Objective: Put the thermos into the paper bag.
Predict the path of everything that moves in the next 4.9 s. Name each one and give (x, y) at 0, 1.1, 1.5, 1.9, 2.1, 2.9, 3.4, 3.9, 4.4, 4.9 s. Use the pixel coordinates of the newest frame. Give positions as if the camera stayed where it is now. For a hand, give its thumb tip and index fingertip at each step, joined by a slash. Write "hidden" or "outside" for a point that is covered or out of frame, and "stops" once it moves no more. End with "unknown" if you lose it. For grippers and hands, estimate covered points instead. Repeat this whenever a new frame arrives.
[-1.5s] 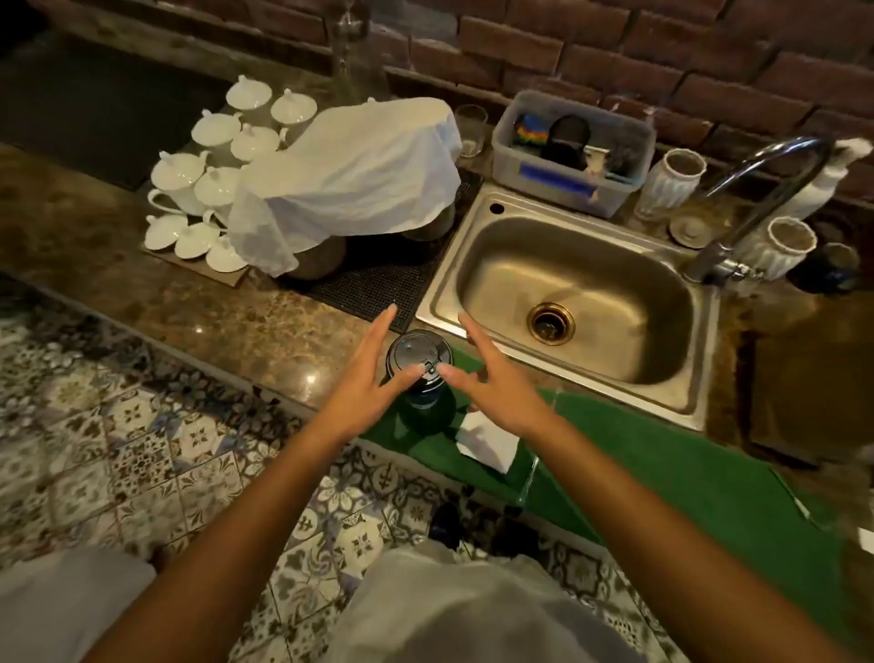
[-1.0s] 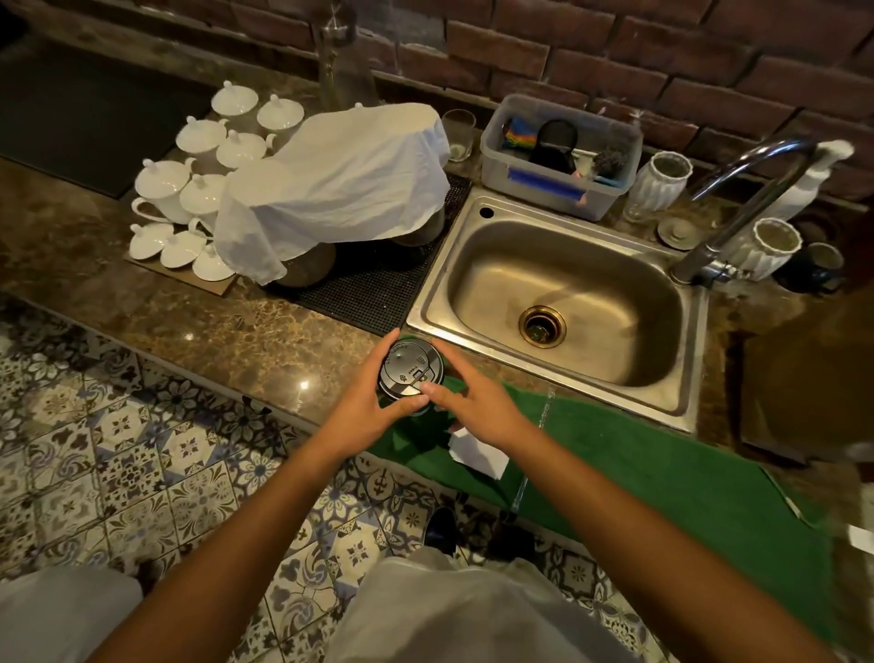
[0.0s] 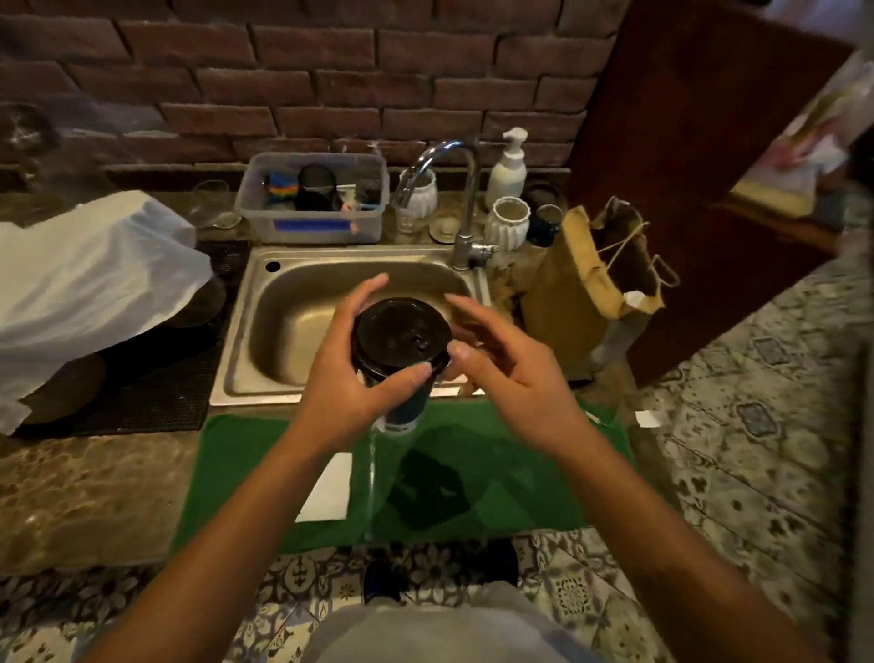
blue thermos cup with black lid: (402, 362) (549, 319) (558, 344) (551, 406) (548, 423) (537, 359) (543, 381) (730, 285) (785, 259) (753, 255)
brown paper bag: (590, 294) (603, 299) (613, 306) (613, 344) (614, 355) (624, 357) (629, 356) (698, 377) (615, 366) (590, 368)
left hand: (425, 373)/(389, 282) (618, 318)/(628, 277) (611, 332)/(598, 305) (583, 382)/(567, 350) (583, 407)/(574, 368) (610, 349)/(604, 327) (603, 361)/(611, 310) (773, 218)/(723, 165) (640, 334)/(598, 270) (576, 317)/(558, 298)
right hand: (457, 342)/(450, 294) (641, 283)/(636, 260) (657, 303)/(646, 269) (663, 344)/(653, 305) (655, 358)/(649, 321) (656, 323)/(641, 307) (642, 319)/(638, 304) (711, 279)/(693, 226) (785, 261)/(785, 225) (734, 275)/(741, 230)

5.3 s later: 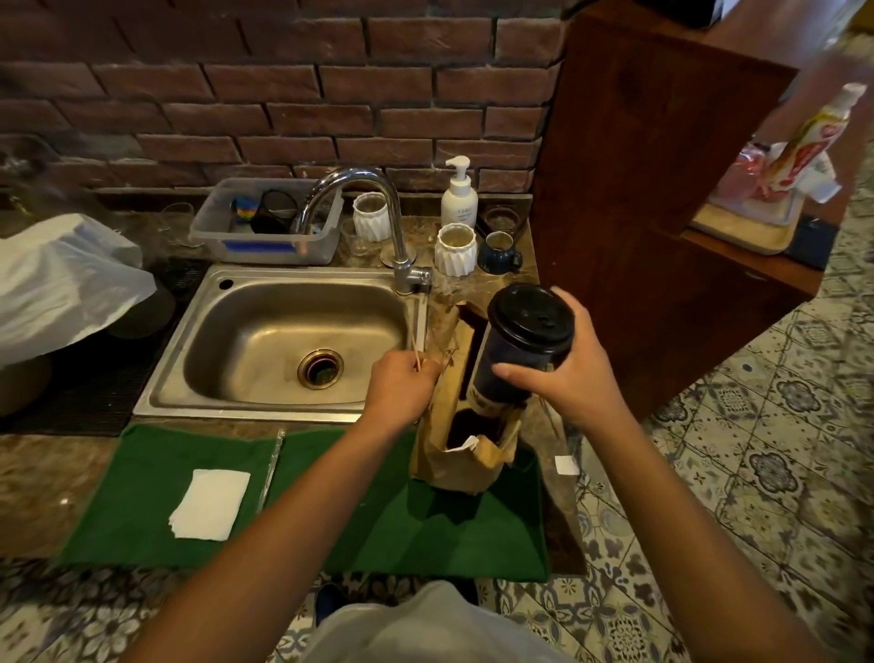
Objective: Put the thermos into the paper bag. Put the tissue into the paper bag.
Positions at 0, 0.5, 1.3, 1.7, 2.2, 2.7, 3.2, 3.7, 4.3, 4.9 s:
blue thermos cup with black lid: (519, 349) (498, 367) (462, 404) (458, 416) (461, 400) (453, 408) stops
brown paper bag: (467, 414) (464, 425) (466, 432) (465, 433) (466, 427) (454, 426) (469, 410) stops
white tissue: (210, 504) (210, 504) (210, 504) (210, 504) (210, 504) (210, 504) (210, 504) (210, 504) (215, 505) (170, 442)
thin wrapped straw: (270, 476) (270, 476) (270, 476) (270, 476) (270, 476) (270, 476) (270, 476) (270, 476) (265, 499) (264, 398)
left hand: (436, 355)/(435, 384) (421, 366)/(429, 383) (412, 376)/(421, 388) (407, 380)/(418, 391) (409, 374)/(414, 387) (422, 367)/(411, 361) (266, 409)/(254, 388) (176, 471)/(159, 447) (213, 502)/(197, 463) (187, 443)/(177, 394)
right hand: (495, 369)/(546, 290) (481, 388)/(507, 293) (449, 424)/(446, 343) (466, 424)/(442, 364) (452, 412)/(467, 348) (438, 351)/(447, 310) (264, 381)/(271, 368) (229, 460)/(255, 449) (264, 502)/(273, 511) (266, 418)/(253, 391)

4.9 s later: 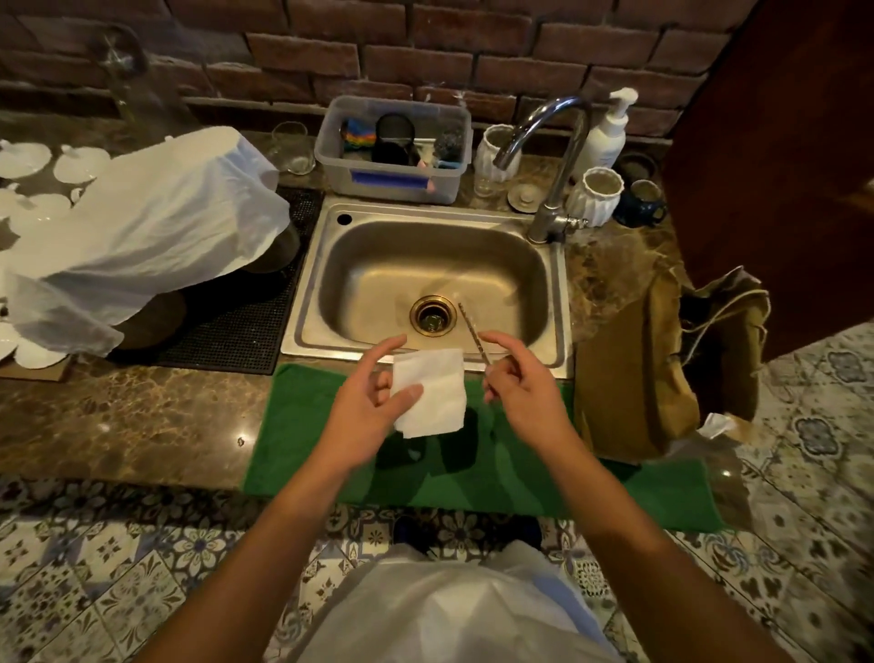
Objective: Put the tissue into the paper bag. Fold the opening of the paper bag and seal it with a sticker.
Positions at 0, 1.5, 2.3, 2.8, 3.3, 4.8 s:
brown paper bag: (666, 372) (653, 385) stops
white tissue: (429, 391) outside (770, 346) (797, 347) stops
thin wrapped straw: (481, 349) outside (748, 281) (781, 246) (738, 315) (709, 315)
left hand: (419, 391)/(409, 340) (677, 354)/(651, 283) (639, 336)/(633, 278) (647, 340)/(635, 276) (648, 337)/(649, 273) (722, 379)/(661, 320)
right hand: (490, 370)/(479, 341) outside (734, 328)/(727, 335) (751, 287)/(735, 285) (709, 352)/(689, 332) (706, 348)/(708, 348)

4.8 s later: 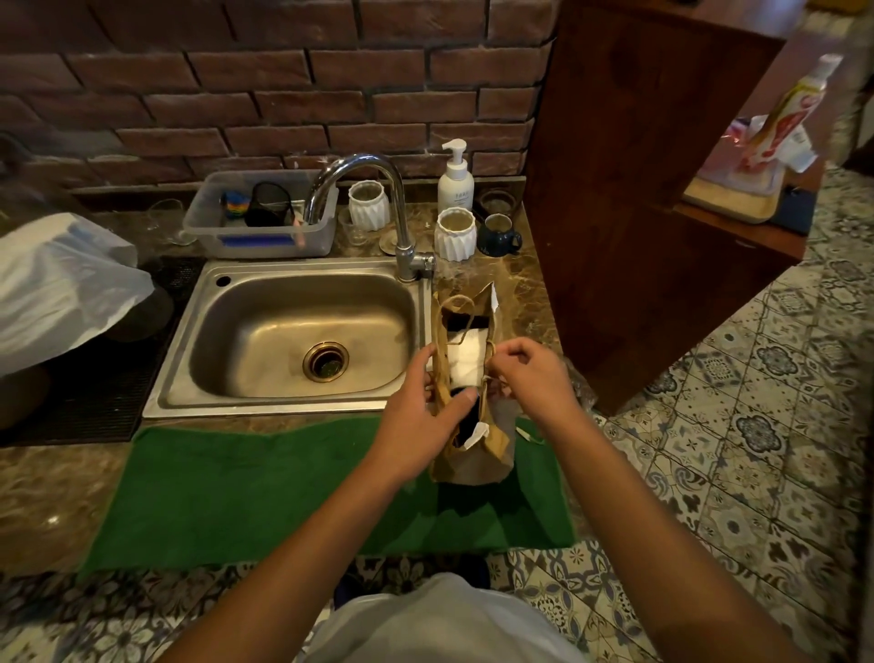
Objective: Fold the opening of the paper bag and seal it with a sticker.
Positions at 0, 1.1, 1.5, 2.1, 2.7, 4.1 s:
brown paper bag: (471, 399) (469, 423) (465, 433) (466, 439) stops
left hand: (475, 387)/(436, 340) (438, 378)/(467, 344) (426, 390)/(446, 383) (429, 392)/(428, 376) (420, 390)/(423, 379) (421, 387)/(425, 382)
right hand: (492, 360)/(491, 360) (509, 343)/(507, 315) (492, 386)/(492, 364) (497, 387)/(497, 377) (522, 397)/(519, 395) (500, 377)/(496, 384)

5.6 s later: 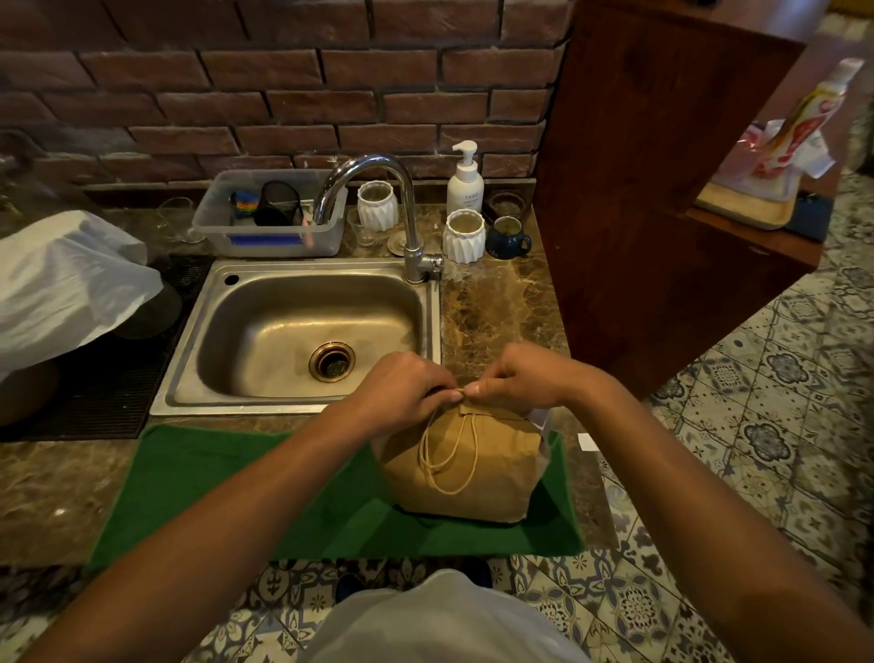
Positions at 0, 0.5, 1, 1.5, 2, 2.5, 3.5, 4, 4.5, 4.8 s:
brown paper bag: (464, 455) (460, 455) (468, 452) (466, 431) (468, 431) (492, 438) (486, 451) (489, 436) stops
left hand: (463, 388)/(459, 386) (452, 390)/(441, 393) (447, 391)/(439, 390) (418, 379)/(419, 377) (410, 369)/(416, 372) (419, 397)/(425, 405) (480, 391)/(469, 394) (476, 380)/(465, 388) stops
right hand: (464, 387)/(484, 403) (469, 384)/(488, 383) (451, 383)/(462, 386) (505, 374)/(520, 376) (534, 364)/(528, 362) (553, 364)/(548, 369) (511, 391)/(512, 386) (581, 382)/(576, 380) (592, 441)/(598, 452) (594, 437)/(597, 451)

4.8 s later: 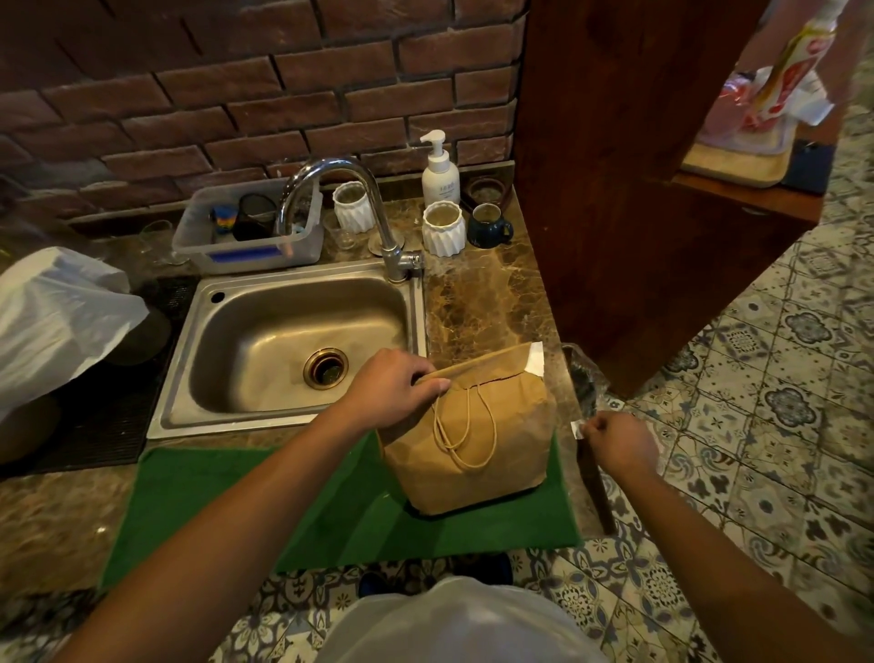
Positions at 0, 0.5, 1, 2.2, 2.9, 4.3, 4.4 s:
brown paper bag: (471, 432) (470, 432) (461, 444) (456, 448) (459, 444) (467, 445) (468, 446)
small white sticker: (579, 429) (590, 358) (455, 390) (449, 395) (453, 391) (459, 399) (459, 401)
left hand: (449, 379)/(438, 391) (448, 378)/(442, 388) (445, 371)/(440, 385) (452, 389)/(453, 387) (448, 379)/(451, 377) (462, 396)/(444, 391) (461, 395)/(448, 389)
right hand: (587, 425)/(590, 439) (597, 353)/(599, 356) (453, 380)/(452, 372) (440, 394)/(457, 385) (460, 390)/(505, 349) (457, 408)/(474, 393) (457, 416)/(465, 392)

